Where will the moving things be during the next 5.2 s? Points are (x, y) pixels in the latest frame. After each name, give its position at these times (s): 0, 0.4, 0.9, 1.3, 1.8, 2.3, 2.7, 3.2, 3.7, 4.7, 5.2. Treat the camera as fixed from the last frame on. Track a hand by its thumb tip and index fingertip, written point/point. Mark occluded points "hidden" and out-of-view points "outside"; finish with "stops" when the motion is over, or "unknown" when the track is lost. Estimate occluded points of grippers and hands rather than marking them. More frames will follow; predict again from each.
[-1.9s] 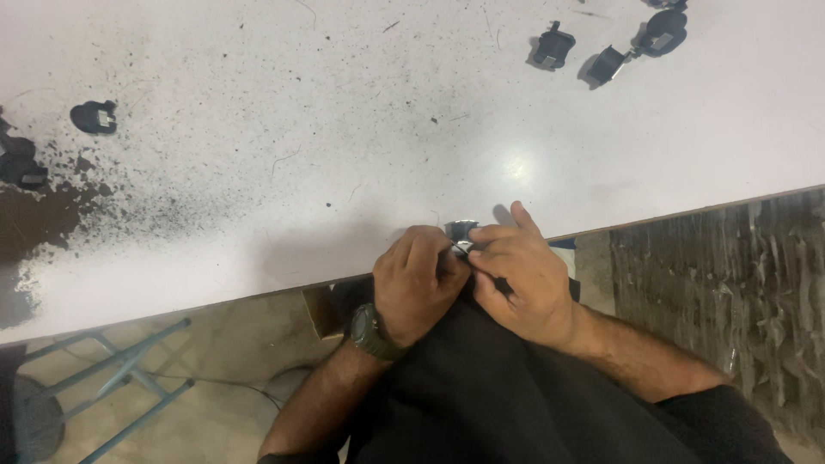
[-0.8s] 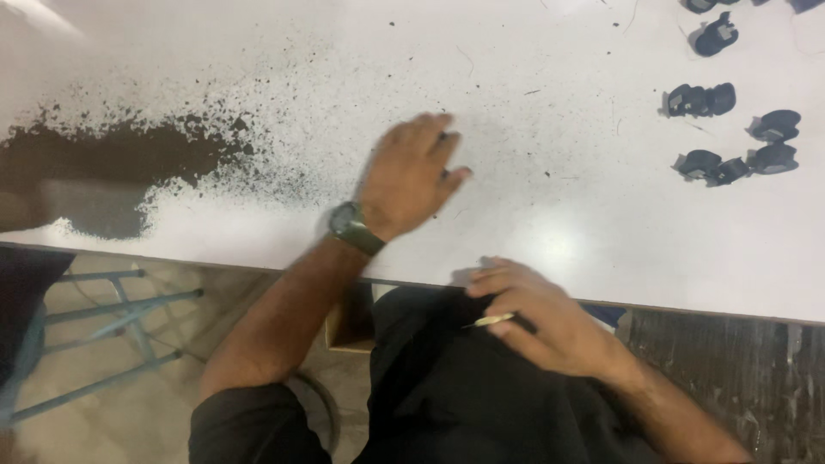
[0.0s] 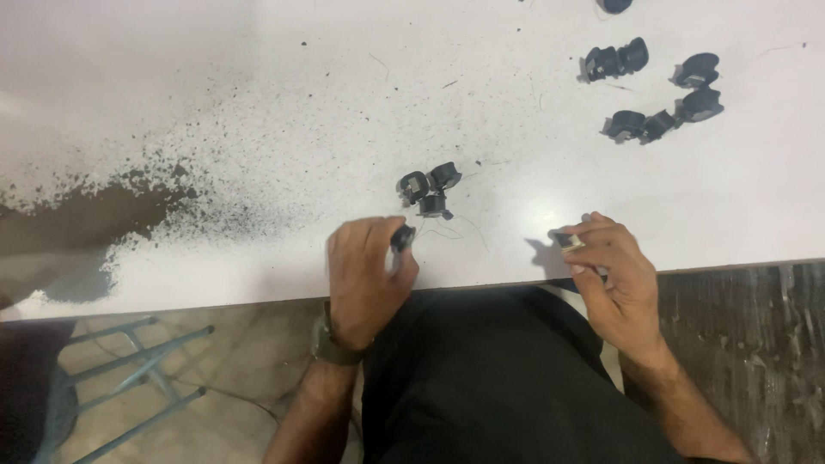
small yellow-handled snips: (570, 241) (493, 244) (524, 246) (513, 292) (514, 298) (501, 286) (526, 283) (519, 243) (522, 244) (520, 288) (516, 299)
small black coil bobbin: (402, 238) (468, 270) (493, 264) (492, 263) (493, 263) (489, 261) (491, 260) (495, 263) (498, 264) stops
left hand: (408, 246)/(403, 226) (460, 284)/(458, 266) (480, 279)/(476, 273) (476, 279)/(474, 276) (484, 276)/(481, 273) (478, 275)/(475, 270) (458, 266)/(458, 250) (472, 271)/(478, 251) (478, 280)/(485, 271) (483, 282)/(474, 278) (484, 284)/(475, 280)
right hand: (576, 260)/(568, 259) (485, 294)/(483, 256) (503, 284)/(514, 258) (508, 293)/(512, 287) (506, 294)/(508, 291) (501, 297)/(503, 293) (514, 284)/(507, 277) (500, 281)/(504, 252) (499, 282)/(508, 253) (511, 294)/(514, 284) (512, 299)/(514, 292)

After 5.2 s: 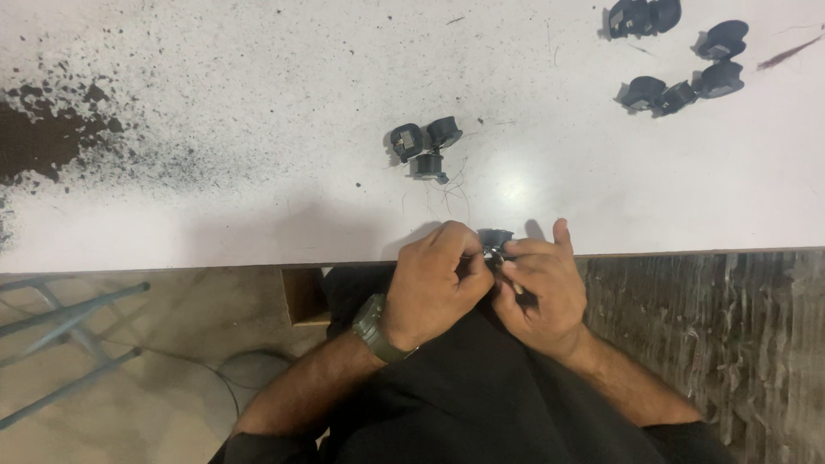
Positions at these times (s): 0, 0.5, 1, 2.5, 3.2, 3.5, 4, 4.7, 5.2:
small yellow-handled snips: (508, 276) (580, 205) (520, 208) (505, 264) (505, 268) (493, 256) (485, 250) (510, 206) (514, 210)
small black coil bobbin: (494, 242) (573, 159) (624, 149) stops
small black coil bobbin: (427, 166) (426, 163) (460, 232) (486, 225) (483, 226) (481, 227) (475, 227) (478, 223) (481, 230)
left hand: (478, 258)/(469, 254) (419, 191)/(441, 155) (453, 247)/(451, 224) (469, 243)/(470, 241) (470, 241)/(469, 238) (469, 242)/(467, 239) (461, 246)/(464, 242) (454, 233)/(456, 226) (460, 235)/(458, 225)
right hand: (502, 275)/(508, 269) (576, 221)/(578, 215) (504, 253)/(502, 219) (495, 258)/(505, 251) (495, 261)/(504, 258) (493, 261)/(496, 259) (488, 260)/(489, 258) (485, 243)/(498, 216) (490, 248)/(499, 219)

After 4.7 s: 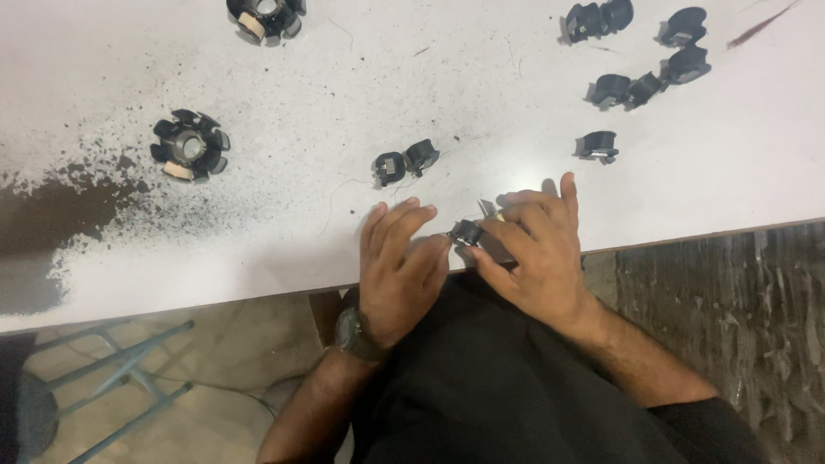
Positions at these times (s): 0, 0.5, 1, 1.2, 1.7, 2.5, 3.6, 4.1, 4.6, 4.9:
small yellow-handled snips: (494, 214) (498, 217) (498, 216) (510, 227) (484, 266) (499, 208) (497, 272) (489, 267) (496, 261) (492, 215)
small black coil bobbin: (467, 233) (470, 239) (472, 238) (472, 238) (475, 240) (579, 104) stops
small black coil bobbin: (421, 155) (421, 155) (421, 155) (421, 155) (421, 155) (477, 233) (475, 236) stops
left hand: (443, 245)/(442, 239) (446, 247)/(442, 239) (451, 248)/(445, 238) (454, 252)/(445, 246) (460, 255)/(452, 250) (456, 246)/(477, 215) (463, 254)/(463, 252) (462, 251)/(457, 248) (454, 253)/(451, 241) (449, 248)/(445, 233)
right hand: (475, 251)/(482, 225) (481, 255)/(484, 228) (485, 255)/(485, 227) (495, 255)/(494, 237) (486, 274)/(486, 263) (482, 254)/(489, 218) (487, 264)/(490, 258) (485, 273)/(486, 268) (492, 264)/(482, 259) (476, 257)/(479, 224)

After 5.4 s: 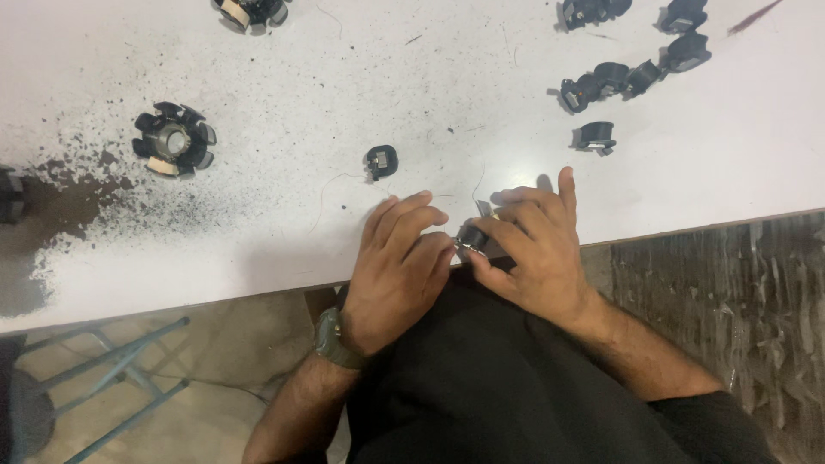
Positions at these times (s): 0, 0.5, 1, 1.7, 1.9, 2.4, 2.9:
small yellow-handled snips: (490, 213) (489, 215) (489, 274) (480, 260) (550, 203) (495, 197) (508, 241)
small black coil bobbin: (472, 236) (470, 241) (464, 237) (471, 236) (524, 154) (554, 107) (554, 107)
small black coil bobbin: (380, 161) (380, 161) (380, 161) (380, 161) (380, 161) (475, 225) (470, 230)
left hand: (449, 250)/(447, 243) (452, 247)/(445, 237) (453, 254)/(444, 248) (453, 249)/(445, 242) (398, 187)/(368, 163) (456, 241)/(464, 218) (457, 251)/(454, 243)
right hand: (472, 253)/(476, 224) (473, 256)/(475, 226) (481, 271)/(485, 265) (483, 259)/(483, 250) (542, 207)/(548, 197) (484, 246)/(485, 209) (490, 255)/(491, 245)

